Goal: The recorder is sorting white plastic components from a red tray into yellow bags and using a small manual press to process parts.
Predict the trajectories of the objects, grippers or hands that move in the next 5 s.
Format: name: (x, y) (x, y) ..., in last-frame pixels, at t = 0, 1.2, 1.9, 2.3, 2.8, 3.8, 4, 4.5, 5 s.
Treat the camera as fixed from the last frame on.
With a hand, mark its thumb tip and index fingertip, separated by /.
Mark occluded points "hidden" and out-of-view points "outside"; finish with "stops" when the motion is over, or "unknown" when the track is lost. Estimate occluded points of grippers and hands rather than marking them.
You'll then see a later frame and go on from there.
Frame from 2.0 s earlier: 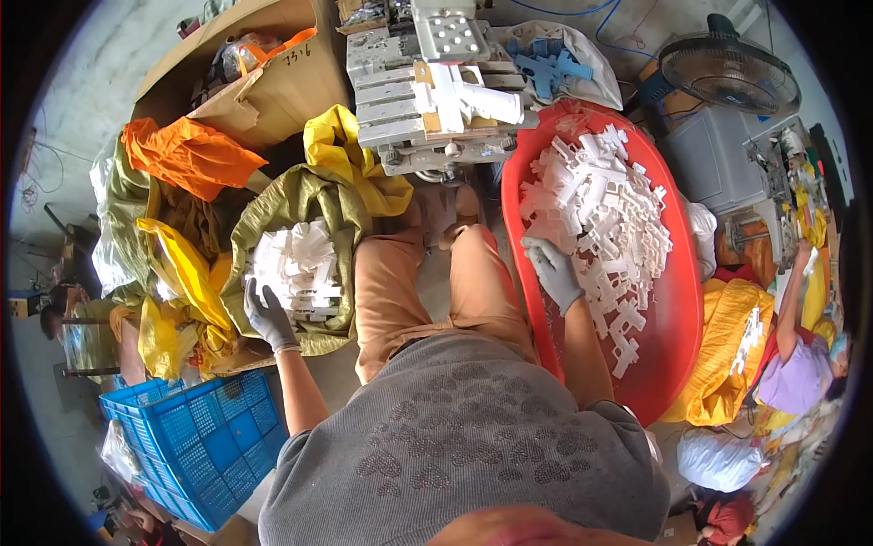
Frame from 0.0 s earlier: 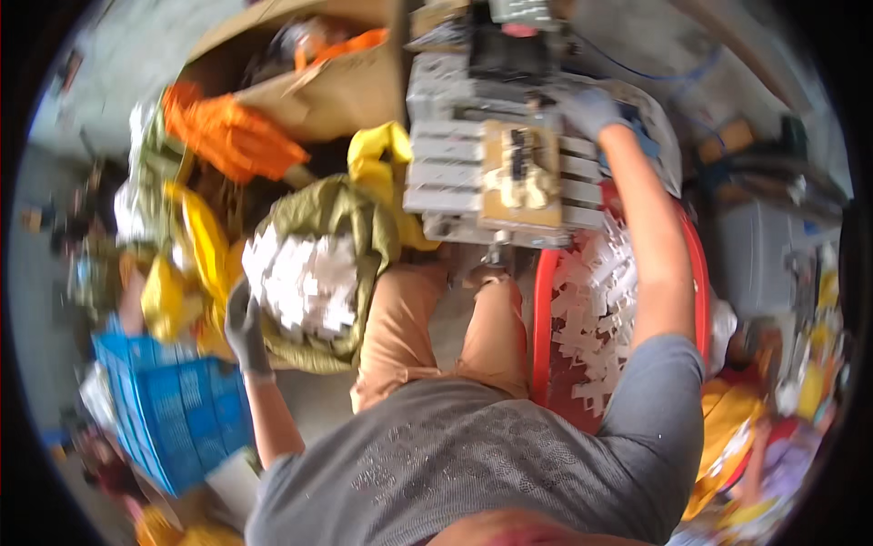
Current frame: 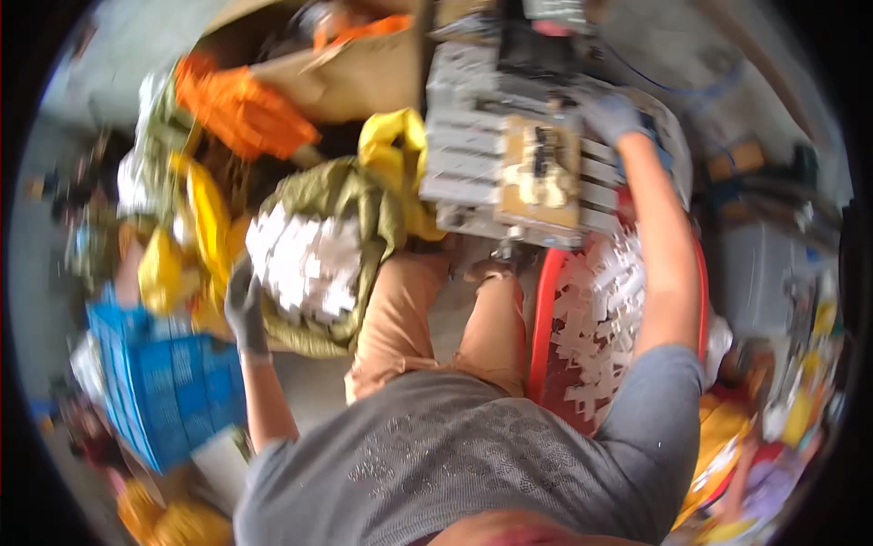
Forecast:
thin metal hand tool: hidden (569, 176) (602, 162) (610, 153) (612, 157) (559, 130) (566, 129) (632, 187) (632, 165)
left hand: (255, 276)/(250, 262) (289, 297)/(282, 287) (290, 294)/(285, 284) (290, 288)/(286, 279) (294, 287)/(290, 278) (294, 294)/(291, 286) (294, 293)/(291, 285) (294, 291)/(291, 283) (408, 310)/(412, 295)
right hand: (588, 105)/(570, 91) (594, 170)/(602, 163) (638, 173)/(634, 163) (638, 172)/(635, 165) (638, 179)/(635, 170) (594, 129)/(588, 117) (598, 128)/(598, 116) (652, 212)/(652, 199) (647, 191)/(647, 176)

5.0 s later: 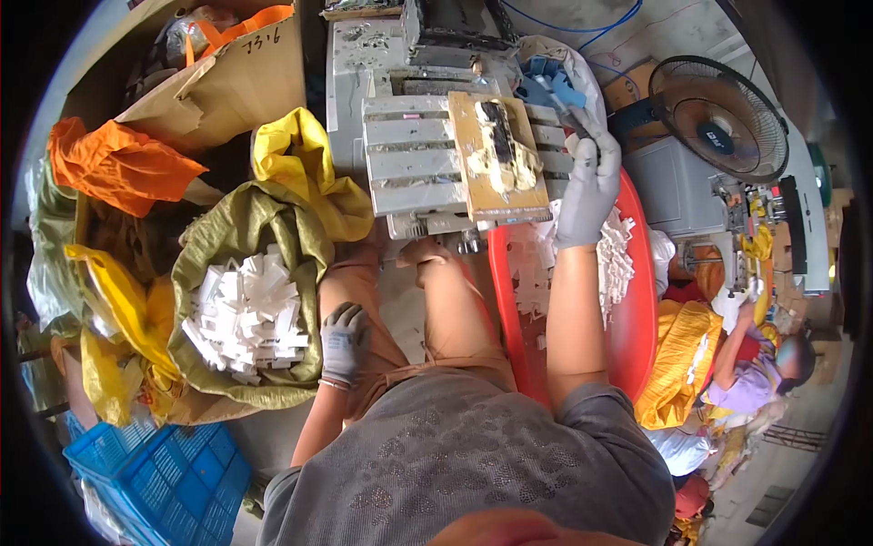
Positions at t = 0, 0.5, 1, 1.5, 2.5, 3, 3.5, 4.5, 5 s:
thin metal hand tool: (567, 116) (541, 64) hidden hidden hidden hidden hidden hidden hidden
right hand: (590, 140)/(585, 123) (552, 68)/(548, 63) (533, 66)/(533, 61) unknown

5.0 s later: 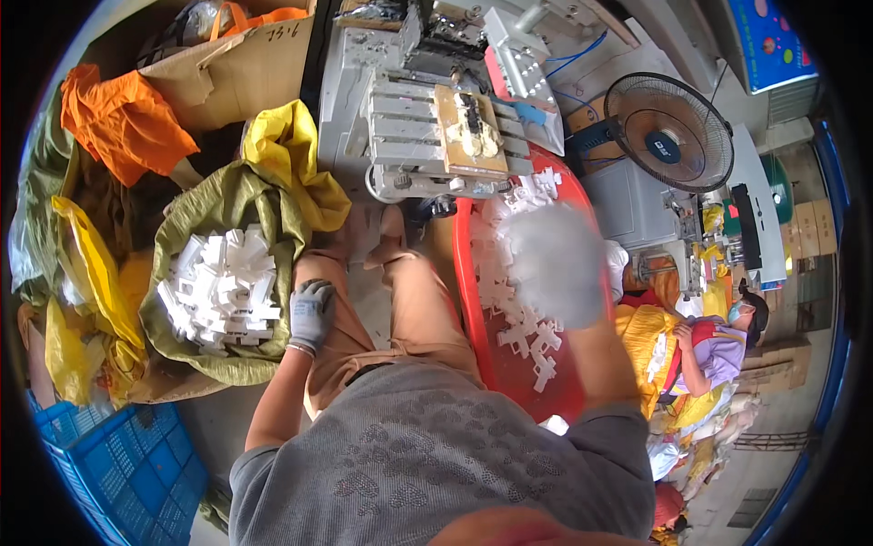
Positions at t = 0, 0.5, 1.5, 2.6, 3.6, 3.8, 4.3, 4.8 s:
right hand: (523, 251)/(519, 234) (422, 322)/(420, 300) stops

